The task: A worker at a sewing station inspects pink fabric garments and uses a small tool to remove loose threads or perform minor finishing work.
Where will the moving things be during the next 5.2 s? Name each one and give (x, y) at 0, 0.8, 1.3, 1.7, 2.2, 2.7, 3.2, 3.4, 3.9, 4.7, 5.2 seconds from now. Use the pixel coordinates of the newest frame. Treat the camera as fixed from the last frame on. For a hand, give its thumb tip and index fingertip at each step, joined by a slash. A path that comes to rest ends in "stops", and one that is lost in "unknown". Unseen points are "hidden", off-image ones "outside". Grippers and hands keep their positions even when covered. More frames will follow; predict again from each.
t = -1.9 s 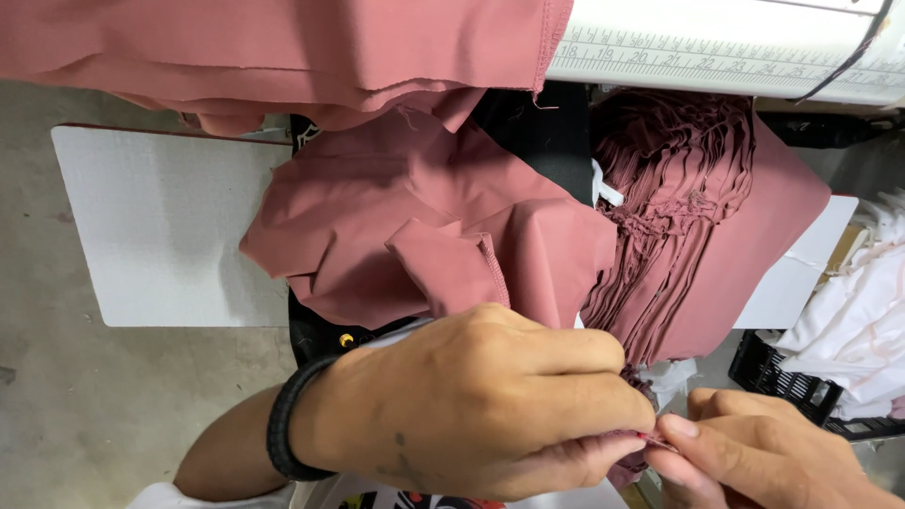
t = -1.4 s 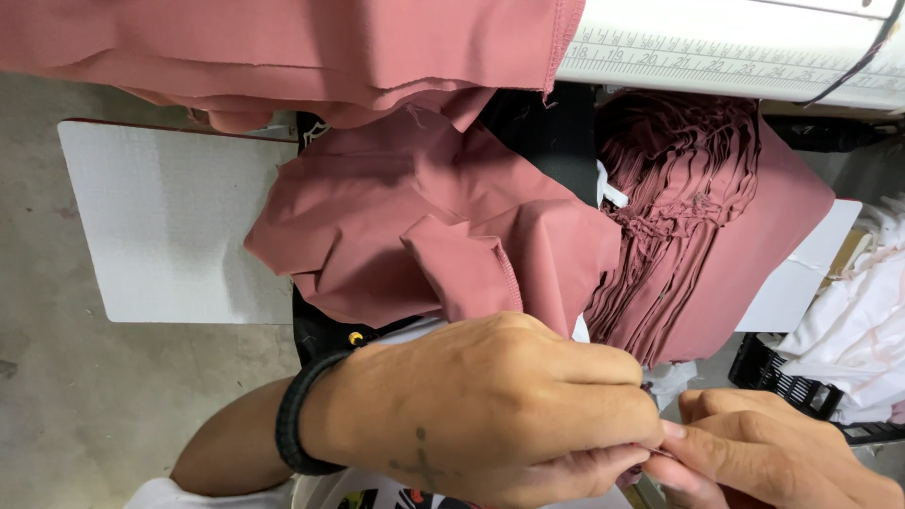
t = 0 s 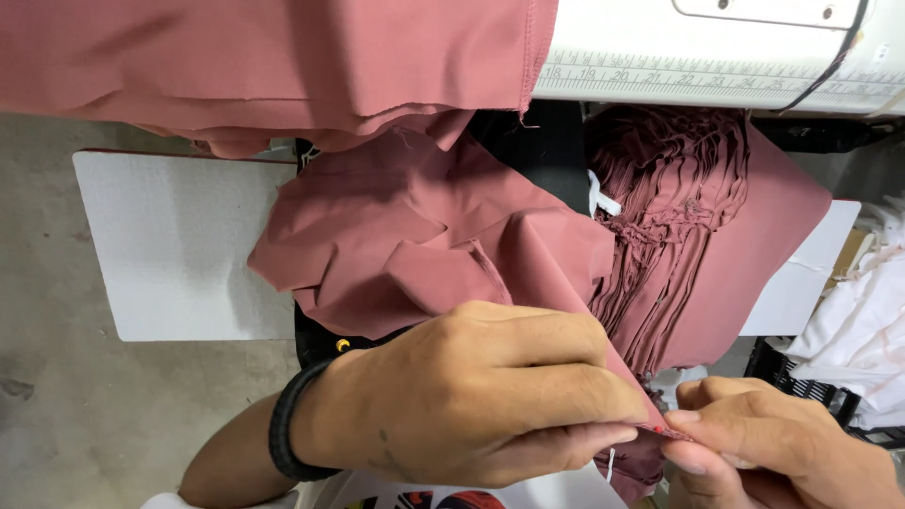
pink fabric garment: (455, 252) (451, 253) (449, 253) (447, 252) (441, 253) (445, 252) (436, 252) (437, 253) (438, 254) stops
small needle-like thread picker: hidden (646, 441) (655, 442) (662, 443) (649, 444) (656, 447) (664, 449) (666, 452) (645, 454) (654, 437) (648, 444)
left hand: (625, 421)/(650, 411) (617, 411)/(595, 429) (598, 427)/(624, 424) (609, 424)/(615, 427) (610, 414)/(567, 433) (608, 436)/(630, 428) (621, 422)/(598, 432) (619, 415)/(581, 435) (617, 418)/(584, 437) (612, 420)/(612, 427) (618, 437)/(611, 440)
right hand: (682, 442)/(682, 416) (642, 435)/(659, 414) (678, 449)/(670, 416) (666, 444)/(675, 406) (652, 448)/(662, 413) (685, 445)/(676, 420) (669, 467)/(659, 415) (669, 466)/(650, 421) (653, 460)/(660, 418) (655, 433)/(668, 418) (637, 446)/(655, 427)

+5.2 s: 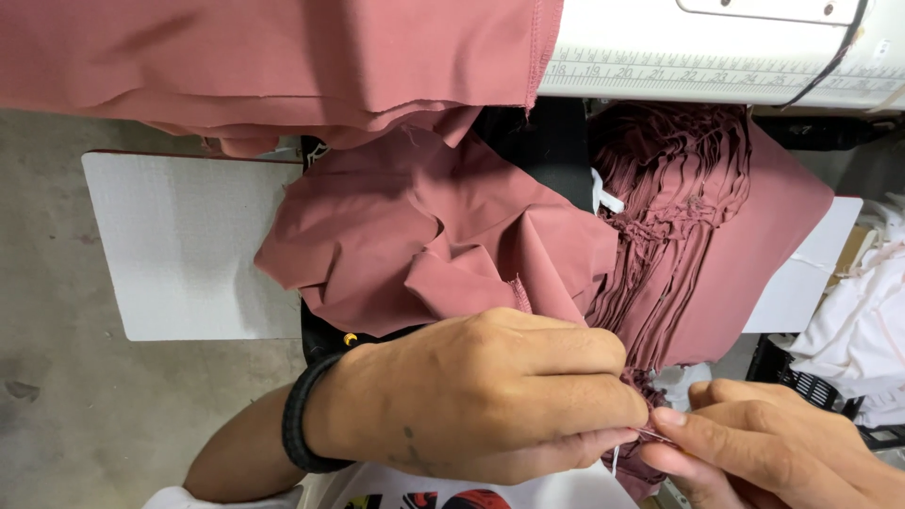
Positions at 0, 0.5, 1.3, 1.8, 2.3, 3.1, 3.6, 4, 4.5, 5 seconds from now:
small needle-like thread picker: (655, 434) (685, 428) (670, 442) (657, 430) (651, 432) (689, 447) (683, 448) (659, 442) (661, 439) (663, 436)
left hand: (627, 421)/(620, 424) (638, 430)/(658, 411) (632, 409)/(625, 415) (632, 405)/(627, 411) (633, 414)/(634, 418) (636, 416)/(637, 415) (635, 415)/(634, 410) (628, 410)/(612, 421) (631, 423)/(641, 407) (623, 399)/(591, 414)
right hand: (644, 437)/(662, 417) (684, 440)/(683, 417) (665, 447)/(683, 416) (644, 432)/(668, 411) (638, 438)/(662, 408) (684, 448)/(698, 409) (680, 450)/(698, 416) (660, 453)/(673, 413) (667, 440)/(673, 419) (662, 449)/(665, 401)

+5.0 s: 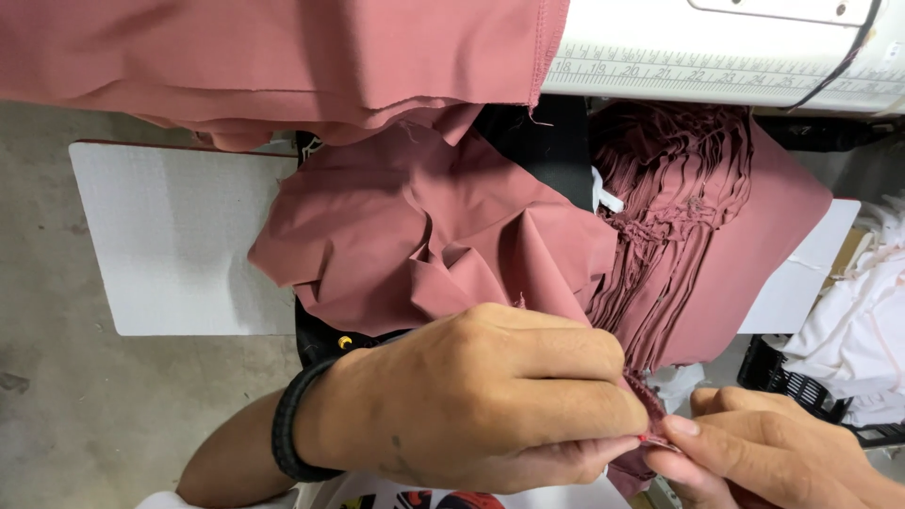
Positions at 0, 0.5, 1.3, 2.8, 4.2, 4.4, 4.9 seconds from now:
small needle-like thread picker: (665, 444) (652, 452) (661, 447) (649, 433) stops
left hand: (631, 416)/(598, 431) (633, 442)/(598, 444) (623, 422)/(635, 421) (610, 407)/(612, 412) (614, 426)/(624, 413) (611, 427)/(623, 417) (617, 426)/(641, 411)
right hand: (662, 457)/(667, 409) (652, 468)/(669, 424) (666, 448)/(675, 409) (636, 435)/(660, 408) (650, 449)/(667, 411) (647, 447)/(660, 408) (660, 437)/(670, 418)

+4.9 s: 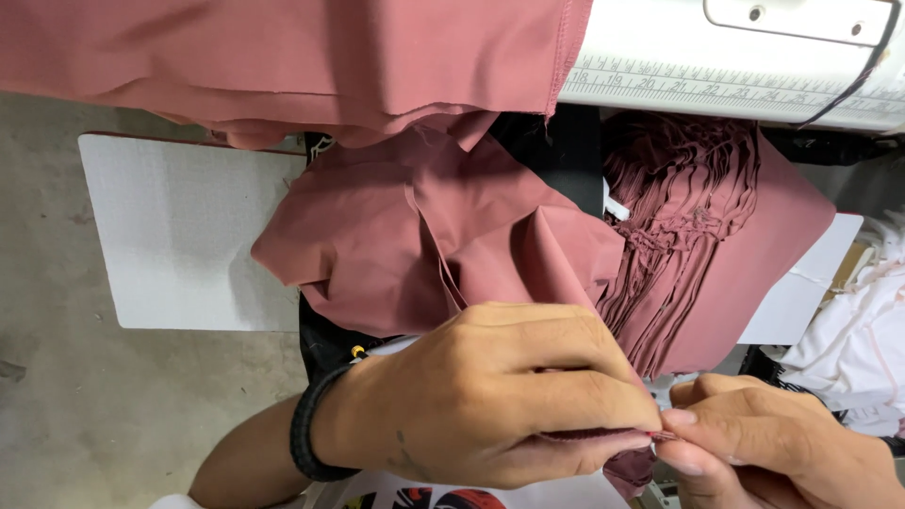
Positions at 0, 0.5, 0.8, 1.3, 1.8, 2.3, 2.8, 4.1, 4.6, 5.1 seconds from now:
left hand: (636, 435)/(660, 420) (633, 445)/(639, 441) (636, 448)/(648, 425) (619, 412)/(629, 407) (618, 408)/(624, 403) (622, 410)/(626, 415) (630, 426)/(640, 421) (644, 433)/(650, 423) (633, 436)/(641, 434) (633, 446)/(658, 426)
right hand: (669, 445)/(680, 426) (654, 447)/(667, 428) (658, 449)/(673, 430) (674, 437)/(687, 407) (673, 435)/(685, 399) (641, 430)/(670, 413) (642, 438)/(665, 400) (668, 444)/(683, 418) (656, 444)/(680, 408) (672, 448)/(677, 422)

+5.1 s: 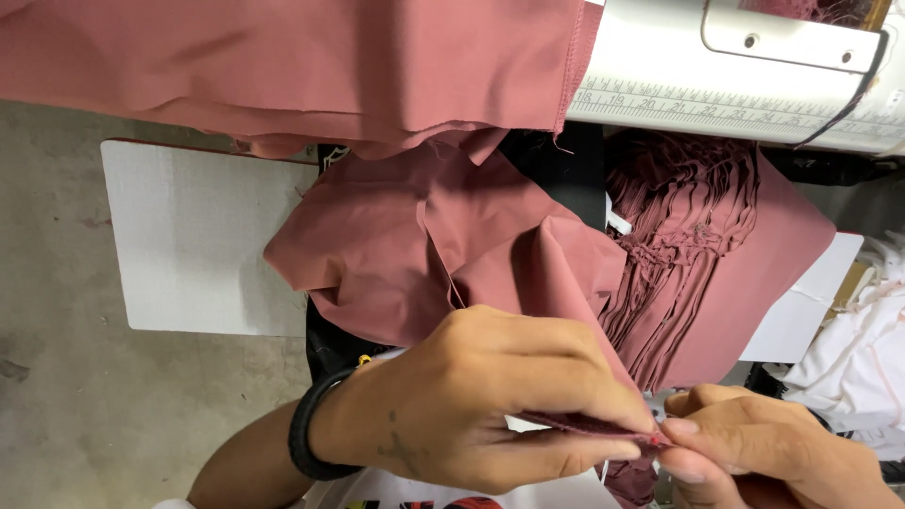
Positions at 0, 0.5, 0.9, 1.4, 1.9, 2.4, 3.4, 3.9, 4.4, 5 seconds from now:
pink fabric garment: (464, 259) (451, 256) (444, 257) (446, 256) (450, 255) (448, 253) (453, 255) stops
small needle-like thread picker: (658, 442) (655, 439) (648, 450) (672, 442) (640, 431) hidden hidden (683, 433) (676, 440) (678, 443)
left hand: (628, 442)/(652, 423) (615, 423)/(622, 421) (613, 444)/(618, 440) (607, 427)/(624, 415) (608, 422)/(619, 424) (605, 405)/(625, 381) (613, 418)/(627, 401) (613, 406)/(628, 395) (612, 428)/(629, 413) (615, 428)/(629, 411)
right hand: (668, 453)/(673, 427) (663, 456)/(668, 399) (643, 469)/(626, 439) (668, 453)/(689, 415) (624, 438)/(653, 412) (650, 412)/(650, 396) (632, 413)/(648, 405) (651, 437)/(661, 399) (645, 445)/(653, 410) (657, 448)/(670, 412)

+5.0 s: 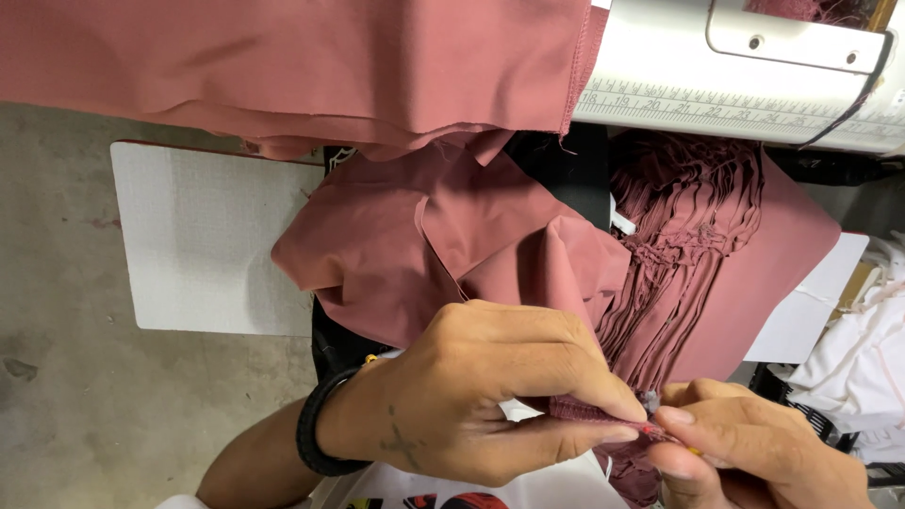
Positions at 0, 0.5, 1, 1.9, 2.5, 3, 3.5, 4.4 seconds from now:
pink fabric garment: (467, 257) (464, 260) (460, 259) (581, 273) (733, 297) (571, 278) (485, 270) (478, 268)
small needle-like thread picker: (684, 447) (658, 453) (667, 439) hidden hidden hidden (652, 416) (641, 420)
left hand: (623, 430)/(636, 413) (616, 440)/(628, 433) (607, 425)/(628, 412) unknown
right hand: (663, 452)/(676, 416) (650, 465)/(662, 414) (669, 445)/(679, 409) (592, 422)/(598, 387) (704, 401)/(665, 406) (644, 421)/(638, 403) (639, 418)/(669, 406) (636, 424)/(661, 410)

